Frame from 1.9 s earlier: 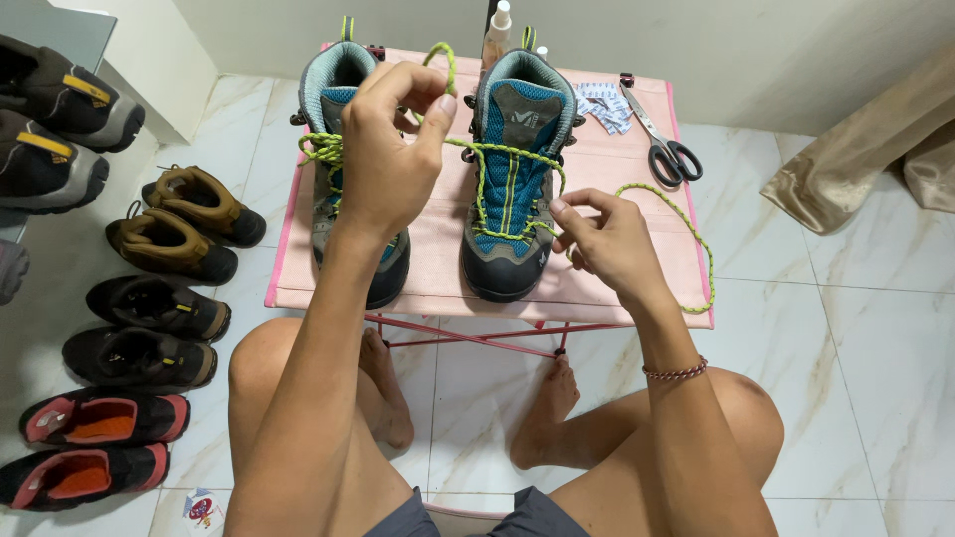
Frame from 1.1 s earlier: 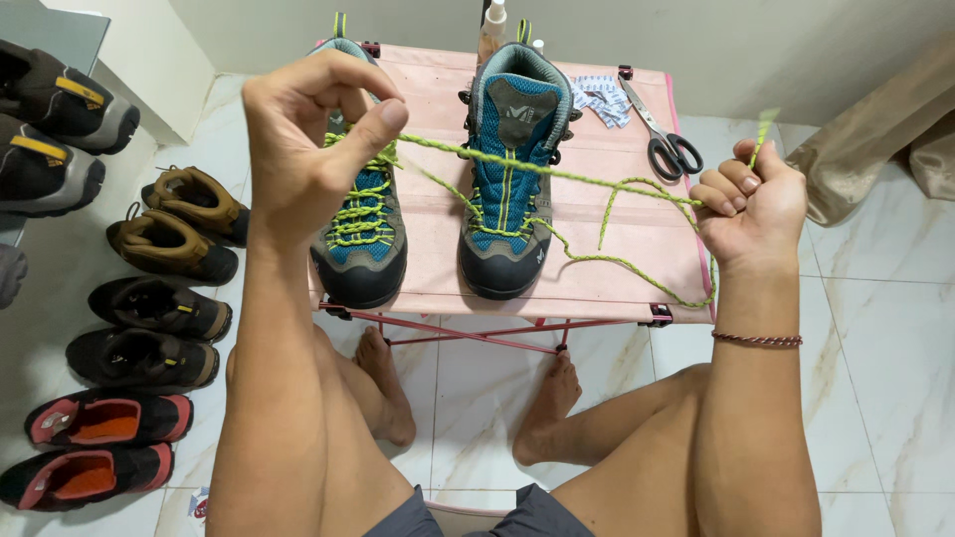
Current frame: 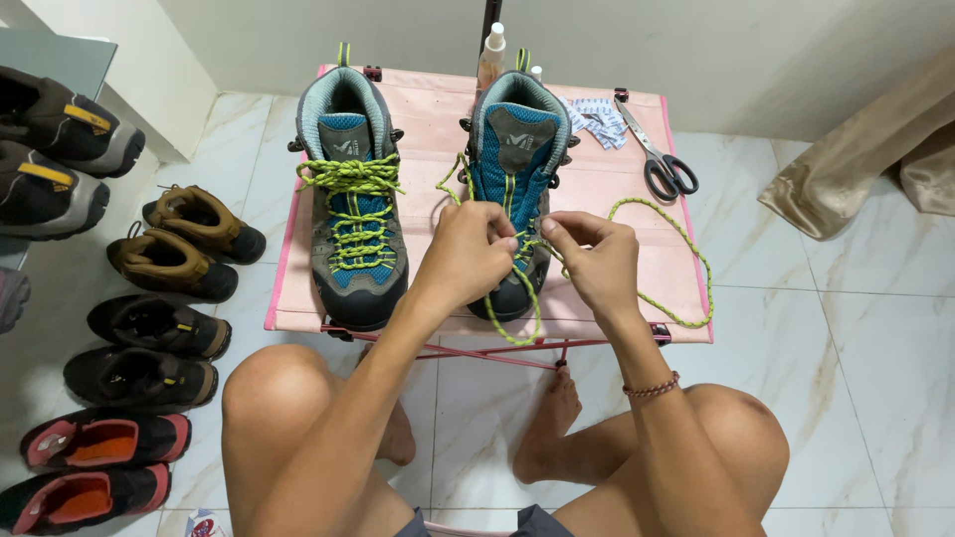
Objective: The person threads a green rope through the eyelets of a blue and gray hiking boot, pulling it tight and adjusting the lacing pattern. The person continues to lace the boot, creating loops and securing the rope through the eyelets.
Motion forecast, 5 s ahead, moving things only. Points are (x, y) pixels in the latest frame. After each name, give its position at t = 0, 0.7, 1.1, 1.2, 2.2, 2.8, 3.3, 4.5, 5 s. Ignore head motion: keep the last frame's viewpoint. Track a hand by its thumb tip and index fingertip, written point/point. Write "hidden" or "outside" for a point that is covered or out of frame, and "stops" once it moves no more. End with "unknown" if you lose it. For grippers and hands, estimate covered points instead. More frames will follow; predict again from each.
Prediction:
left hand: (513, 245)/(516, 243) (511, 254)/(515, 255) (512, 261)/(513, 261) (515, 258)/(513, 260) (519, 254)/(515, 257) (515, 255)/(513, 258) (521, 255)/(517, 257) (503, 275)/(501, 259) (513, 270)/(503, 257)
right hand: (542, 222)/(545, 214) (533, 242)/(528, 232) (532, 245)/(524, 240) (534, 243)/(528, 240) (528, 235)/(529, 235) (531, 242)/(522, 236) (528, 242)/(521, 238) stops

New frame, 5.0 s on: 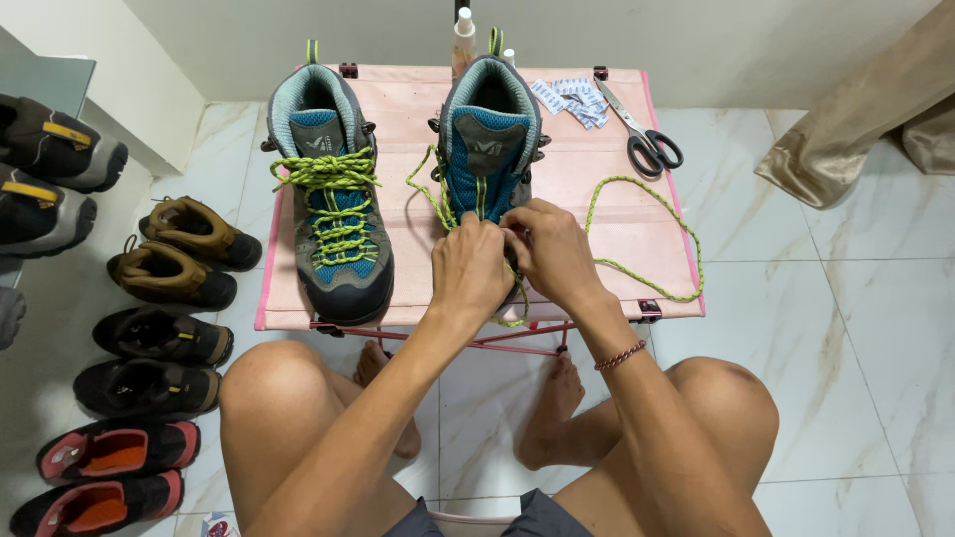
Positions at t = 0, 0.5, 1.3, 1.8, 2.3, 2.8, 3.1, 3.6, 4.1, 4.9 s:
green rope shoelace: (513, 251) (515, 250) (513, 243) (512, 231) (532, 236) (520, 229) (537, 218) (526, 223) (537, 219) (529, 213)
left hand: (498, 256)/(487, 244) (496, 251)/(489, 236) (495, 240)/(492, 232) (503, 247)/(494, 240) (503, 270)/(488, 253) (505, 273)/(499, 276) (499, 243)/(475, 249) (462, 239)/(464, 239) (461, 233)/(439, 221) (460, 227)/(459, 221)
right hand: (504, 231)/(504, 230) (504, 222)/(508, 227) (509, 219)/(508, 219) (526, 206)/(518, 210) (608, 149)/(594, 170) (515, 214)/(514, 217) (620, 159)/(614, 165) (512, 203)/(518, 208) (606, 165)/(596, 176) (637, 149)/(611, 175)

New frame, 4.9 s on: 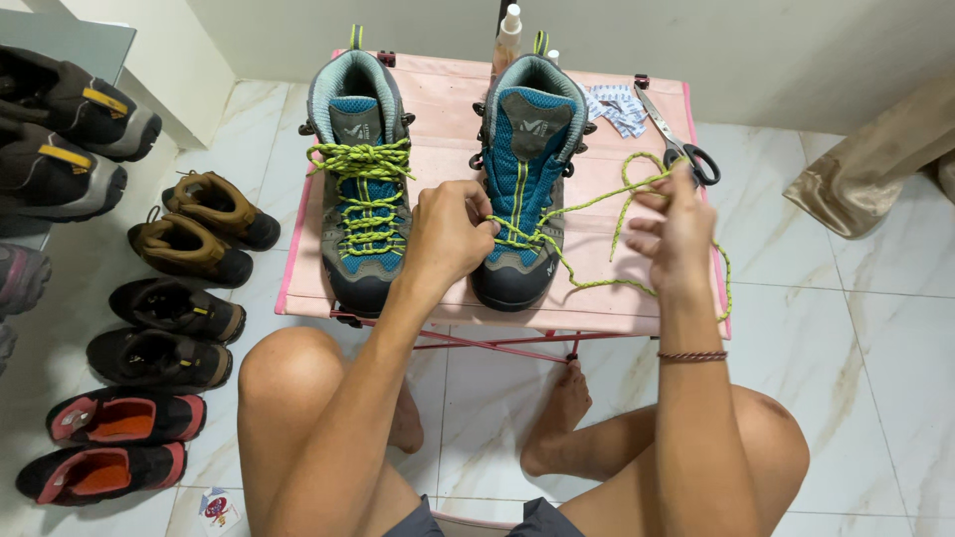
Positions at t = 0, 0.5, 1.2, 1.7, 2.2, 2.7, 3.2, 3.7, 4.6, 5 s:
green rope shoelace: (564, 218) (555, 228) (569, 225) (565, 224) (568, 222) (566, 220) (572, 229) (570, 223) (584, 210) (577, 166)
left hand: (494, 227)/(493, 220) (508, 231)/(511, 226) (503, 229)/(511, 229) (502, 228)/(511, 224) (500, 235)/(507, 228) (491, 238)/(507, 231) (493, 237)/(502, 229) (482, 234)/(503, 220) (556, 239)/(576, 193) (435, 140)/(434, 154)
right hand: (683, 162)/(650, 186) (535, 217)/(548, 220) (587, 189)/(589, 195) (598, 190)/(603, 192) (614, 189)/(608, 181) (627, 171)/(614, 167) (571, 236)/(567, 245) (597, 194)/(591, 227) (607, 194)/(599, 213) (760, 166)/(740, 203)

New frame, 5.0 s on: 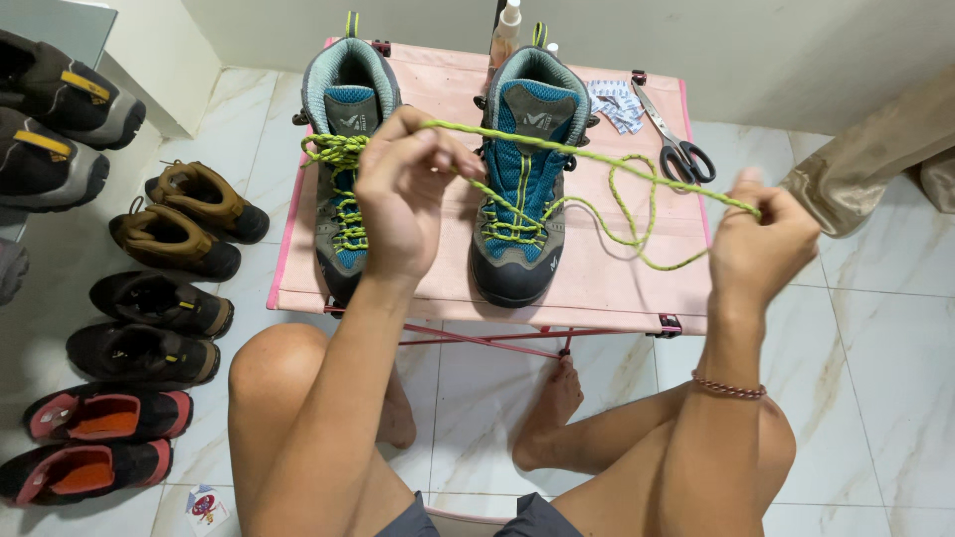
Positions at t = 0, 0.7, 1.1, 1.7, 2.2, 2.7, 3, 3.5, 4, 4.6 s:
green rope shoelace: (575, 167) (563, 219) (557, 224) (566, 248) (563, 260) (542, 239) (541, 240) (538, 227) (541, 231) (548, 231)
left hand: (433, 139)/(432, 153) (441, 177)/(446, 171) (469, 228)/(513, 207) (478, 238)/(474, 237) (551, 222)/(565, 212) (511, 197)/(493, 180) (512, 204)/(509, 196) (486, 222)/(495, 221) (486, 210)/(494, 216) (494, 226)/(491, 228)
right hand: (753, 170)/(733, 206) (667, 199)/(657, 166) (580, 226)/(591, 164) (627, 203)/(612, 187) (614, 185)/(595, 183) (522, 224)/(515, 217) (507, 226)/(507, 220) (524, 220)/(524, 216) (514, 229)/(515, 220) (511, 240)/(513, 235)

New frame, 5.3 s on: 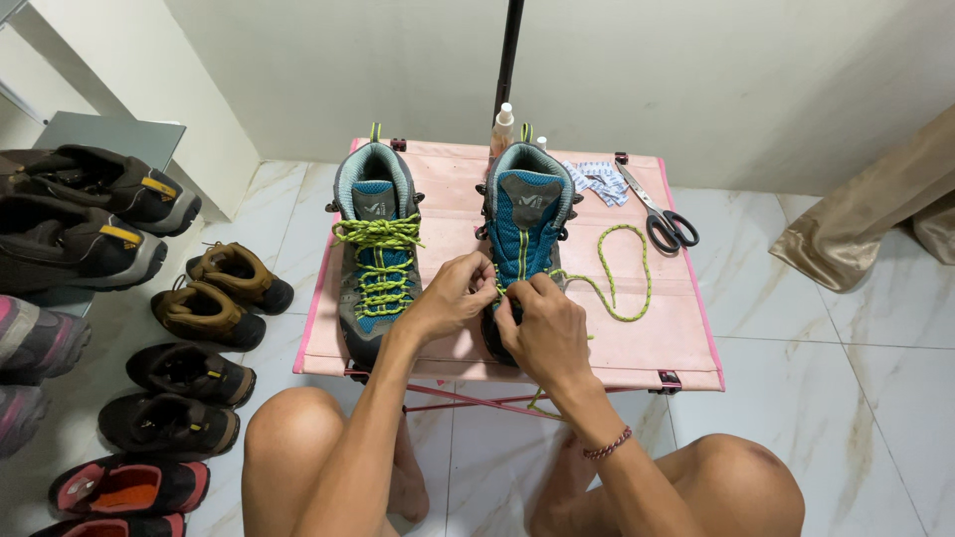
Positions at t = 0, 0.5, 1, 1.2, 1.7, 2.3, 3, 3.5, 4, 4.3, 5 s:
green rope shoelace: (549, 280) (548, 283) (540, 285) (527, 294) (544, 283) (524, 294) (526, 308) (521, 309) (531, 291) (534, 286) (539, 283)

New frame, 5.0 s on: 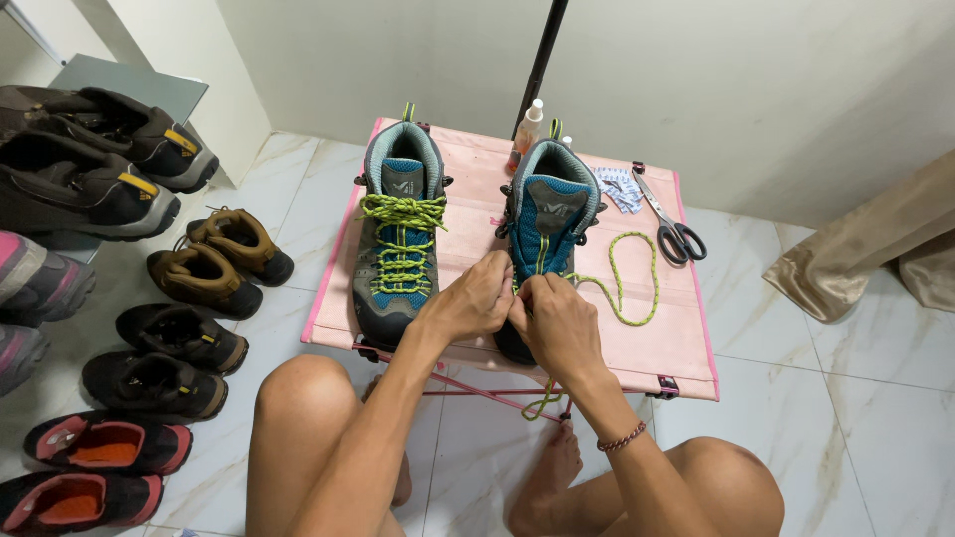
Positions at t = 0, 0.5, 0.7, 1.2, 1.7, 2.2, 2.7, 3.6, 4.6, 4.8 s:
green rope shoelace: (555, 280) (558, 280) (558, 281) (568, 277) (575, 277) (568, 277) (547, 294) (571, 284) (557, 266) (554, 255)
left hand: (512, 281)/(509, 279) (520, 277)/(513, 279) (524, 276)/(516, 278) (530, 278)/(524, 283) (527, 282)/(521, 285) (527, 272)/(515, 282) (520, 248)/(521, 260) (547, 264)/(550, 267) (533, 243)/(544, 248) (530, 218)/(538, 217)
right hand: (518, 300)/(525, 305) (532, 292)/(542, 296) (538, 295)/(545, 298) (533, 298)/(535, 295) (530, 297)/(529, 284) (527, 294)/(531, 288) (535, 310)/(540, 287) (655, 210)/(646, 210) (597, 234)/(587, 226) (518, 298)/(524, 259)

